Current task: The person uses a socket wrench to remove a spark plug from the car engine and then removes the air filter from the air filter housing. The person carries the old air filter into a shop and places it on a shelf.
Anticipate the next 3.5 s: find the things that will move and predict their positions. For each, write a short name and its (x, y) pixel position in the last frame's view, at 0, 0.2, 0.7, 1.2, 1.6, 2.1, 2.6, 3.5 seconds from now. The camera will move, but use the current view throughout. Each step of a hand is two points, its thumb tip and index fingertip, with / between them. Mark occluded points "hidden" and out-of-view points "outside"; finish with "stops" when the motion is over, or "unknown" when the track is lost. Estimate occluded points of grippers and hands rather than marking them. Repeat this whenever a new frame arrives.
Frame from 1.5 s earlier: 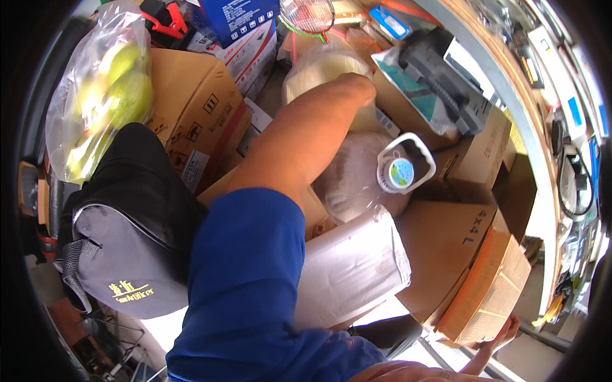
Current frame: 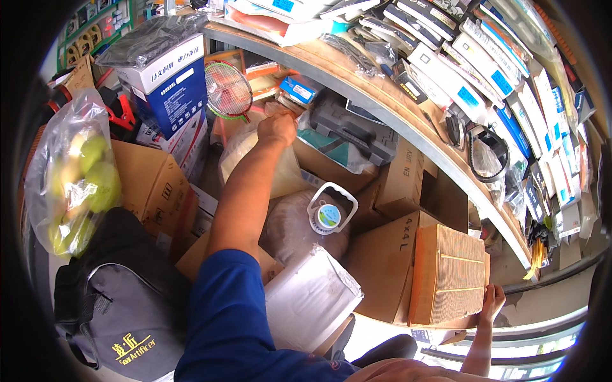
clear plastic bag of black parts: hidden hidden (503, 178) (503, 178) (506, 182) (501, 183) (530, 220) (533, 217)
left hand: (294, 123)/(287, 126) (293, 123)/(286, 123) (292, 119)/(285, 115) (404, 171)/(388, 175) (456, 123)/(450, 114) stops
right hand: (492, 285)/(487, 288) (492, 284)/(487, 288) (491, 286)/(486, 288) (489, 284)/(485, 285) (508, 153)/(515, 149) (494, 154)/(506, 154) (517, 191)/(524, 184) (548, 164)/(554, 156)

